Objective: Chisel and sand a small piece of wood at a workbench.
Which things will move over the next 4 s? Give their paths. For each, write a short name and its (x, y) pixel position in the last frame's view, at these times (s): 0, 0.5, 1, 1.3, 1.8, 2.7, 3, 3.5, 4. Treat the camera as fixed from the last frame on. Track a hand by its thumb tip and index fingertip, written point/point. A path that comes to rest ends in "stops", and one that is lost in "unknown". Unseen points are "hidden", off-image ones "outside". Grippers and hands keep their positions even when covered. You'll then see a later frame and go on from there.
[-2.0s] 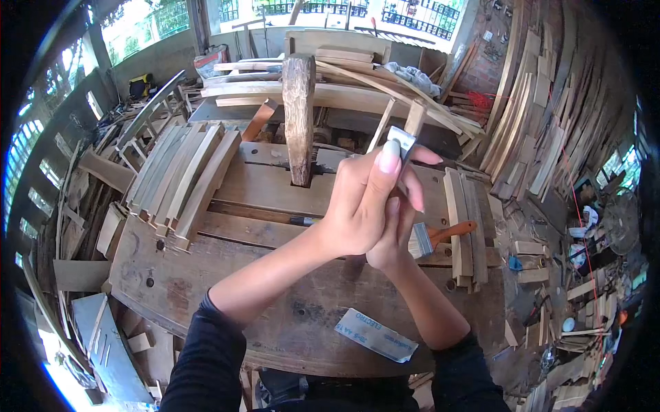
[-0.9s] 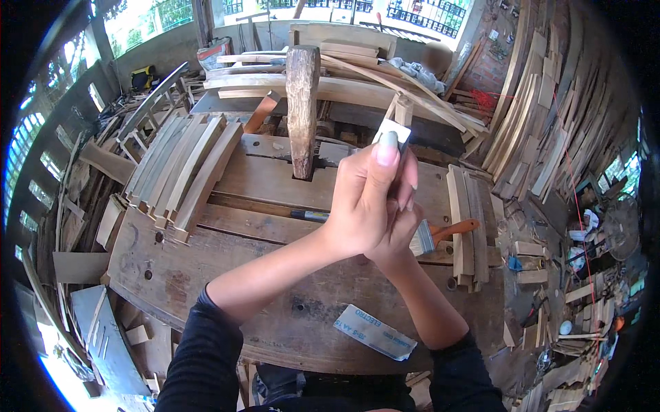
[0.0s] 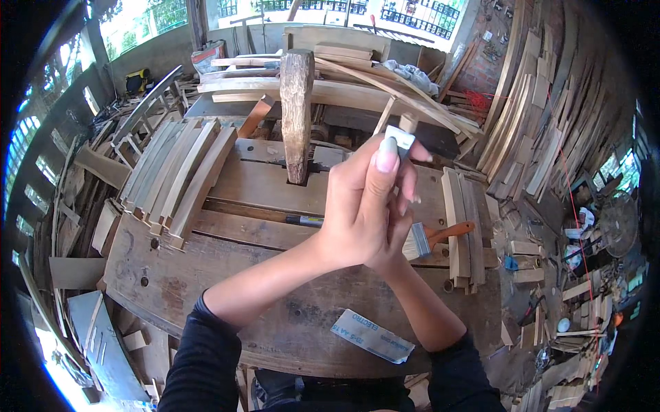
wide chisel with dark wooden handle: (394, 185) (393, 189) (394, 187) (375, 180) (338, 201) (325, 269) stops
small thin wooden stick: (407, 125) (404, 120) (400, 108) (389, 109) (375, 176) (379, 184) (371, 181) (243, 168) (227, 138)
left hand: (387, 153)/(421, 155) (389, 146)/(414, 165) (398, 142)/(423, 141) (358, 128)/(395, 152) (362, 198)/(337, 174) (318, 282)/(322, 251) (373, 263)/(362, 237) (201, 188)/(209, 189) (218, 118)/(215, 121)
right hand: (365, 200)/(363, 185) (370, 197)/(369, 186) (375, 194)/(371, 190) (378, 197)/(368, 191) (406, 168)/(389, 195) (377, 170)/(361, 178) (375, 178)/(351, 190) (330, 207)/(334, 209) (327, 226)/(331, 226)

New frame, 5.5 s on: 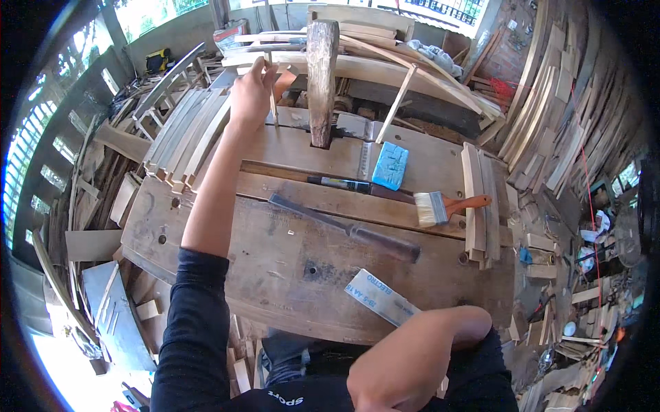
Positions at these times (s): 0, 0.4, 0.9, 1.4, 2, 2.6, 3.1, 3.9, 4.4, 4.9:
wide chisel with dark wooden handle: (343, 228) (343, 228) (342, 224) (409, 182) (370, 244) (339, 156) (344, 118) (285, 145) (262, 157) (259, 155)
small thin wooden stick: (271, 91) (283, 77) (330, 109) (296, 154) (282, 163) (269, 159) stops
left hand: (275, 68)/(268, 72) (289, 69)/(282, 76) (323, 54)/(325, 67) (262, 109)/(285, 123) (274, 126)/(281, 141) (222, 114)/(252, 141) (225, 116)/(254, 140) (227, 118)/(258, 143) (226, 122)/(257, 144) (230, 118)/(263, 142)
right hand: outside (455, 117)/(449, 110) (357, 240)/(369, 223) (435, 205)/(437, 211) (429, 283)/(411, 264) (382, 122)/(377, 113) (381, 26)/(389, 47) (307, 73)/(319, 99) (278, 71)/(295, 95) (286, 69)/(305, 92)

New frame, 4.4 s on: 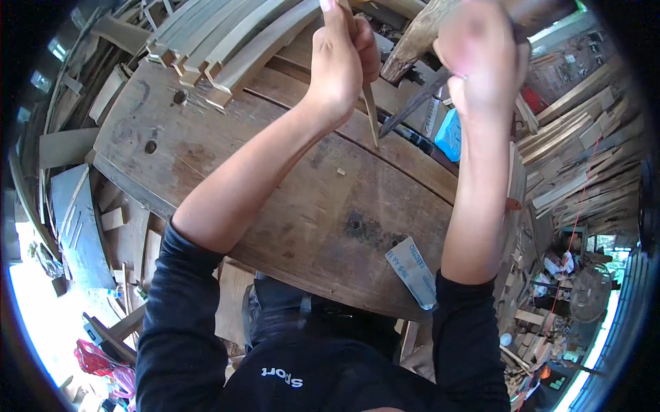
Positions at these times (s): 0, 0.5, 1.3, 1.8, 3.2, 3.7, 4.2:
wide chisel with dark wooden handle: (438, 82) (446, 81) (502, 83) (495, 77) (488, 90) (461, 78) (480, 85)
right hand: outside/(494, 37) (520, 13)/(512, 46) outside/(523, 6) (545, 16)/(546, 32) (536, 41)/(530, 58) (502, 2)/(506, 10) (520, 35)/(523, 44)

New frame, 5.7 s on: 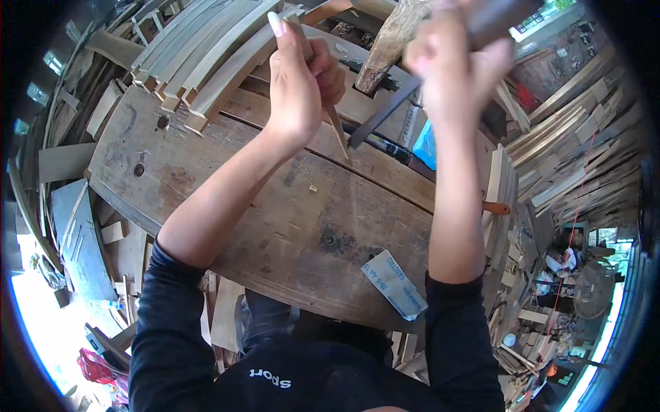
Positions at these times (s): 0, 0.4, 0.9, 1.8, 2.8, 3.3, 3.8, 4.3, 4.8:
wide chisel with dark wooden handle: (415, 84) (457, 90) (435, 96) (475, 95) (484, 98) (491, 107) (484, 104) (464, 114) (430, 112)
small thin wooden stick: (324, 95) (325, 92) (328, 99) (333, 103) (339, 110) stops
left hand: (281, 23)/(315, 74) (278, 26)/(315, 77) (278, 35)/(318, 87) (280, 36)/(316, 87) (295, 37)/(328, 91) (282, 36)/(321, 88) (287, 32)/(323, 85) stops
right hand: (432, 15)/(441, 23) (492, 28)/(505, 34) (473, 29)/(493, 34) (522, 35)/(529, 48) (520, 43)/(533, 50) (532, 51)/(548, 60) (537, 46)/(548, 59) (517, 51)/(531, 58) (463, 40)/(482, 45)

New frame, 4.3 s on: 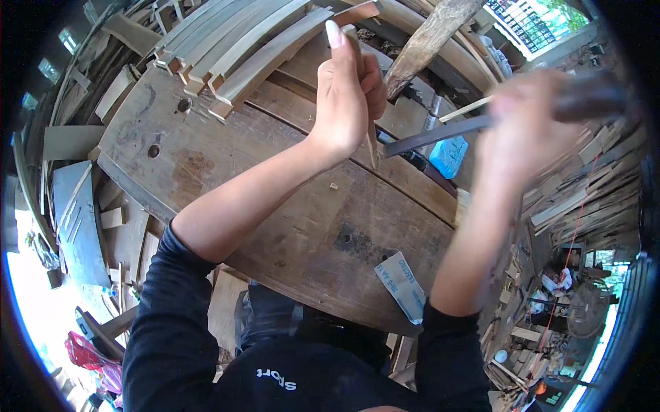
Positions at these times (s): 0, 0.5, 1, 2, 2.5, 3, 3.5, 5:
wide chisel with dark wooden handle: (483, 122) (454, 117) (452, 115) (449, 95) (467, 95) (480, 145) (454, 253) hidden
small thin wooden stick: (366, 108) (364, 109) (366, 109) (364, 106) (364, 104) (356, 101) (339, 93) (387, 136)
left hand: (329, 34)/(357, 89) (326, 33)/(357, 86) (328, 32)/(357, 88) (321, 30)/(351, 82) (325, 31)/(352, 84) (312, 24)/(341, 80) (288, 18)/(316, 66) (403, 44)/(386, 106)
right hand: (532, 68)/(543, 75) (487, 56)/(503, 62) (479, 48)/(497, 51) (474, 35)/(490, 37) (489, 33)/(500, 41) (514, 101)/(530, 112) (452, 290)/(471, 261) (558, 69)/(552, 99)

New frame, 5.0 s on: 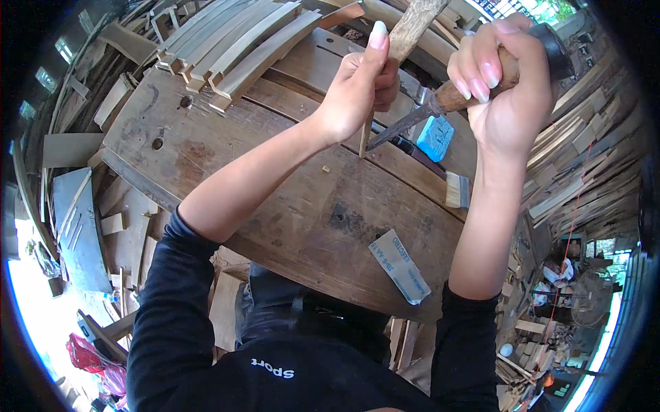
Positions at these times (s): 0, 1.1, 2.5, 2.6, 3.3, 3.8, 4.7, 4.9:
small thin wooden stick: (370, 111) (364, 108) (368, 101) (370, 100) (371, 103) (364, 101) (368, 104) (359, 101)
narrow chisel with metal-capped handle: (454, 95) (414, 83) (490, 158) (478, 156) (459, 135) (443, 131) (486, 118) (441, 122)
left hand: (378, 31)/(368, 86) (361, 17)/(360, 75) (336, 25)/(352, 88) (344, 29)/(357, 91) (363, 29)/(366, 89) (349, 30)/(357, 86) (357, 25)/(363, 84) (344, 29)/(352, 86)
right hand: (509, 29)/(506, 55) (460, 9)/(468, 48) (573, 144)/(566, 156) (547, 137)/(540, 148) (539, 106)/(530, 123) (517, 90)/(511, 114) (582, 99)/(575, 123) (509, 74)/(505, 111)

